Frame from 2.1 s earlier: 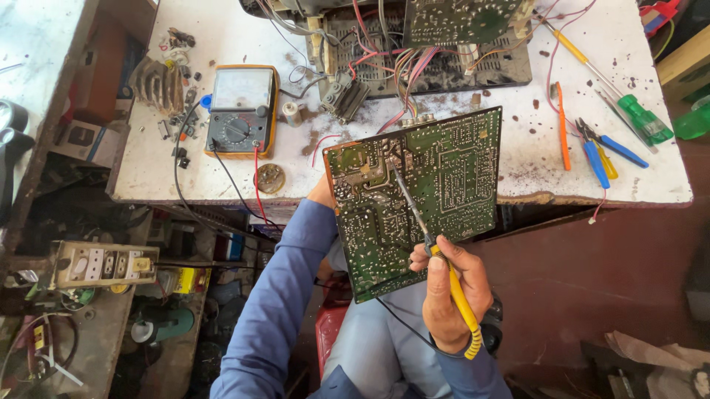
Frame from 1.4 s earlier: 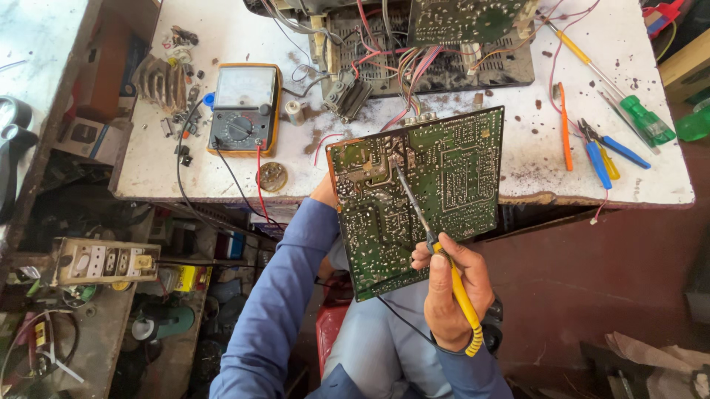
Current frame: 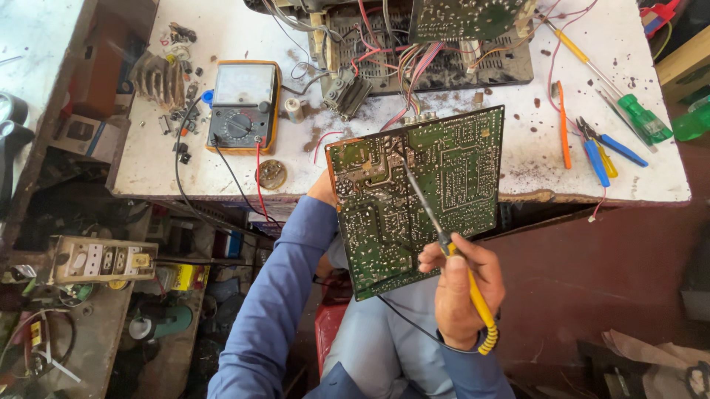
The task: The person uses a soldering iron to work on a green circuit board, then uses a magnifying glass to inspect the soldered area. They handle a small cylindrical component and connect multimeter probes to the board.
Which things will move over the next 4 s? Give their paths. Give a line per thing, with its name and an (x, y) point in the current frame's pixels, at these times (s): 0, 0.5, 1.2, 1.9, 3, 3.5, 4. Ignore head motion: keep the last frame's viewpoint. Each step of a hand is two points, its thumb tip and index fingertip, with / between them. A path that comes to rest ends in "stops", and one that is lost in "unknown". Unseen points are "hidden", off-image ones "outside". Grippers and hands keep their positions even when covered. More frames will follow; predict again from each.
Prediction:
yellow soldering iron: (450, 248) (476, 242) (478, 224) (464, 229) (454, 241) (459, 238) (463, 243)
left hand: (375, 173)/(384, 156) (375, 188)/(383, 165) (374, 181)/(379, 162) (372, 181)/(379, 164) (372, 170)/(378, 155) (375, 181)/(382, 160) (374, 186)/(383, 163)
right hand: (459, 261)/(458, 238) (492, 251)/(486, 235) (499, 220)/(481, 225) (481, 228)/(467, 230) (454, 251)/(462, 238) (461, 247)/(467, 232) (466, 253)/(472, 237)

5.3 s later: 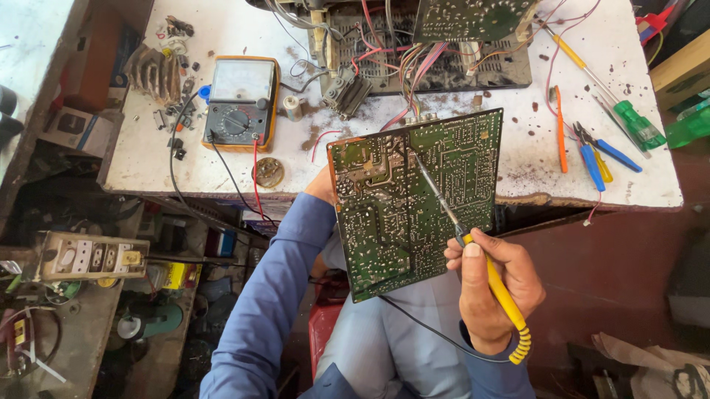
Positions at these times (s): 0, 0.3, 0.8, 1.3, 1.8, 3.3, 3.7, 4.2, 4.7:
yellow soldering iron: (468, 241) (472, 236) (473, 234) (473, 233) (492, 220) (474, 237) (472, 238) (463, 237) (462, 237)
left hand: (376, 191)/(387, 166) (372, 162)/(383, 150) (374, 184)/(384, 163) (373, 181)/(380, 161) (369, 170)/(377, 157) (373, 182)/(379, 163) (371, 174)/(376, 163) (365, 163)/(372, 154) (371, 181)/(379, 160)
right hand: (474, 246)/(475, 234) (483, 240)/(480, 229) (479, 240)/(479, 229) (481, 237)/(480, 226) (513, 214)/(498, 217) (483, 242)/(482, 230) (482, 242)/(480, 232) (471, 241)/(473, 231) (468, 242)/(470, 231)

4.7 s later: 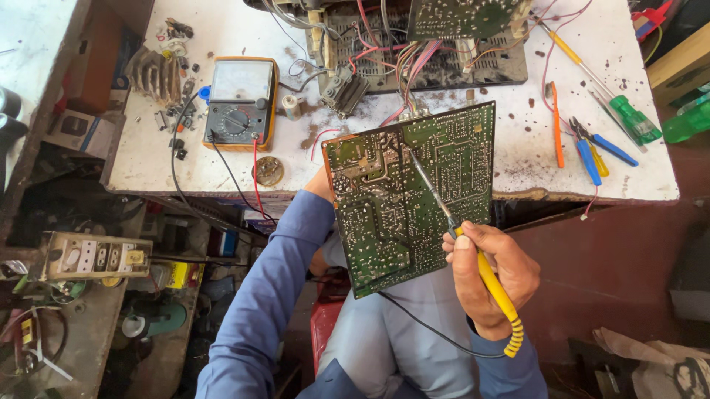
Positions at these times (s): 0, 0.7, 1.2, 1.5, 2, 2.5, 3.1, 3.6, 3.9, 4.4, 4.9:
yellow soldering iron: (459, 233) (461, 233) (460, 232) (459, 231) (447, 235) (451, 230) (457, 229) (452, 237) (452, 237) (522, 232) (419, 262)
left hand: (370, 179)/(378, 158) (369, 151)/(383, 145) (362, 146)/(379, 146) (360, 144)/(377, 143) (370, 172)/(376, 157) (354, 143)/(370, 144) (353, 142)/(374, 146) (365, 164)/(376, 155) (364, 159)/(375, 153) (371, 152)/(380, 138) (364, 143)/(375, 140)
right hand: (465, 237)/(467, 227) (467, 237)/(467, 229) (466, 236)/(466, 227) (464, 235)/(465, 225) (448, 241)/(455, 228) (452, 237)/(454, 223) (462, 235)/(462, 223) (451, 245)/(458, 231) (450, 246)/(458, 230) (513, 240)/(511, 229) (381, 289)/(399, 270)

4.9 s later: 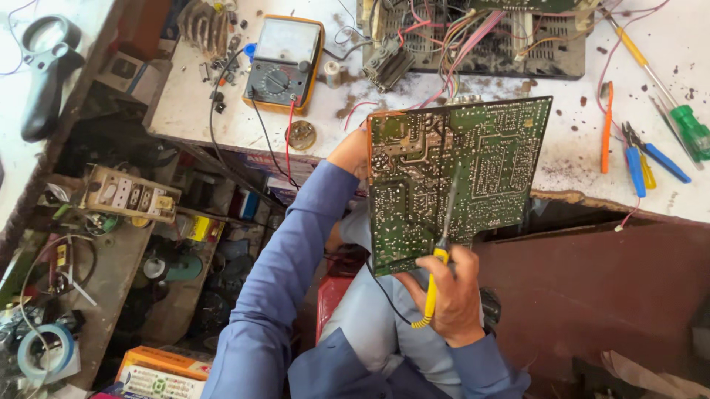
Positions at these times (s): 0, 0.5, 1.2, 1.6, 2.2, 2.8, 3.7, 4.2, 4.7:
yellow soldering iron: (442, 254) (477, 275) (456, 255) (392, 268) (340, 214) (346, 227) (530, 262) (476, 279) (379, 282)
green circuit board: (453, 180) (445, 184) (457, 159) stops
small dark cylindrical capacitor: hidden hidden (345, 205) (330, 211) (301, 236) (318, 256) (333, 140) stops
left hand: (402, 124)/(414, 123) (364, 147)/(374, 143) (335, 212)/(352, 190) (319, 219)/(334, 198) (300, 245)/(299, 232) (313, 258)/(319, 247) (298, 233)/(290, 220) (241, 359)/(229, 331) (202, 376)/(183, 337)
right hand: (398, 275)/(421, 258) (414, 283)/(457, 279) (418, 265)/(437, 252) (377, 287)/(381, 268) (327, 238)/(332, 220) (333, 257)/(335, 243) (536, 302)/(523, 276) (484, 328)/(480, 288) (389, 304)/(393, 275)

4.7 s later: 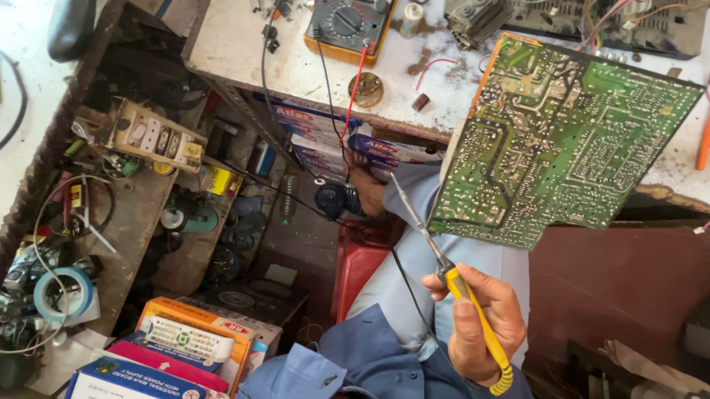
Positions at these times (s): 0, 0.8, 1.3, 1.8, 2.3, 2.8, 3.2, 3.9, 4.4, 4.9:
yellow soldering iron: (451, 275) (412, 147) (414, 131) (638, 216) (669, 252) (672, 279) (673, 286) (666, 285) (666, 287) (673, 296)
small dark cylindrical capacitor: (420, 102) (420, 102) (420, 102) (420, 102) (420, 102) (426, 109) (587, 239) (616, 264) (616, 266) (620, 276)
left hand: outside/(323, 356) (286, 373)/(252, 315) (339, 231)/(321, 199) (333, 278)/(336, 257) (382, 157)/(381, 147) (419, 104)/(418, 100) (561, 229)/(569, 231) (584, 256)/(589, 258) (583, 257)/(585, 260) (591, 269)/(612, 263)
right hand: (464, 300)/(466, 268) (415, 153)/(418, 138) (424, 131)/(423, 123) (650, 232)/(632, 228) (680, 279)/(658, 284) outside/(670, 297) (667, 309)/(671, 292) (618, 286)/(653, 285) (613, 283)/(649, 284) (637, 291)/(653, 290)

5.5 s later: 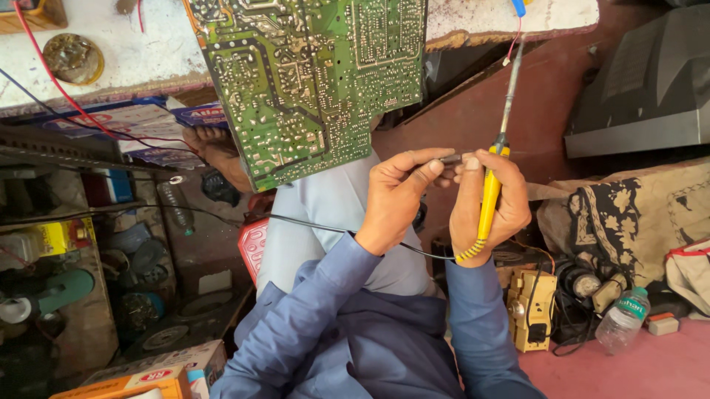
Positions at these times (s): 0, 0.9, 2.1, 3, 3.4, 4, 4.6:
yellow soldering iron: (499, 153) (487, 148) (479, 149) (484, 154) stops
small dark cylindrical capacitor: (450, 160) (445, 166) (432, 164) (430, 164) (436, 169) (431, 162) (431, 161)
left hand: (437, 165)/(448, 152) (433, 170)/(439, 160) (421, 160)/(433, 152) (420, 159)/(431, 152) (427, 164)/(436, 144) (432, 174)/(438, 150) (434, 177)/(436, 143)
right hand: (474, 163)/(481, 154) (465, 162)/(472, 156) (454, 165)/(464, 154) (452, 168)/(466, 160) (452, 165)/(467, 155) (451, 167)/(461, 161) (452, 170)/(471, 159)

